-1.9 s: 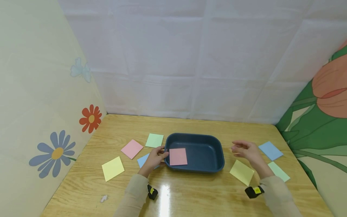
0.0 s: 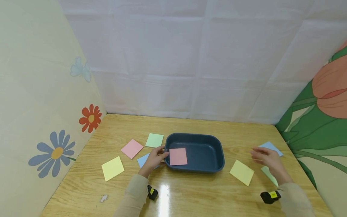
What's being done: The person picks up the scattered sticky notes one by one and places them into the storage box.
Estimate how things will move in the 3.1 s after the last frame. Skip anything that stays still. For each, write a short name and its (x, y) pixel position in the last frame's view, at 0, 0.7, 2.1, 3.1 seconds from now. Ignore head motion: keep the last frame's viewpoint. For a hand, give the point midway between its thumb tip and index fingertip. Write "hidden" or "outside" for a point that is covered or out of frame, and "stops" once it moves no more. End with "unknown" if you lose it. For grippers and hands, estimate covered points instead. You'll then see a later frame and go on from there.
right hand: (256, 151) (266, 156) (272, 163) (281, 167)

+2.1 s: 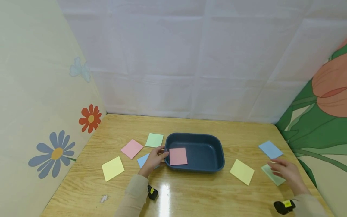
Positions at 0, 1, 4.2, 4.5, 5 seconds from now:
right hand: (272, 162) (281, 166) unknown

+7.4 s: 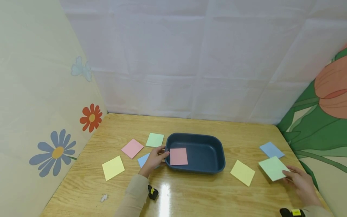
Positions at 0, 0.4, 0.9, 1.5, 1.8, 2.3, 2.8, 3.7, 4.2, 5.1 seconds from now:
light green sticky note pad: hidden (273, 168) (272, 165) (269, 163) (268, 162) (264, 159) (260, 158) (254, 155) (249, 154) (240, 151)

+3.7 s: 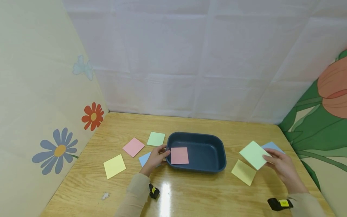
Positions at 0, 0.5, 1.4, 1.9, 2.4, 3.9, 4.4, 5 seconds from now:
light green sticky note pad: (255, 155) (251, 154) (241, 150) (235, 149) (226, 149) (209, 153) (205, 155) (204, 156)
right hand: (267, 154) (263, 152) (252, 147) (245, 146) (236, 145) (216, 147) (211, 148) (210, 149)

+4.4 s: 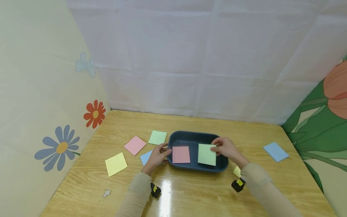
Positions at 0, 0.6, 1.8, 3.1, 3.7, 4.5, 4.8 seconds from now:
light green sticky note pad: (207, 154) (206, 156) (202, 160) stops
right hand: (213, 148) (212, 149) (218, 147) (229, 148) (233, 150) (241, 153) (244, 155)

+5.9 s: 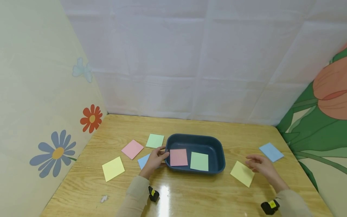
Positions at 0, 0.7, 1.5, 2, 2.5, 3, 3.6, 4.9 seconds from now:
right hand: (250, 161) (252, 165) (253, 168) (254, 172) (254, 173) stops

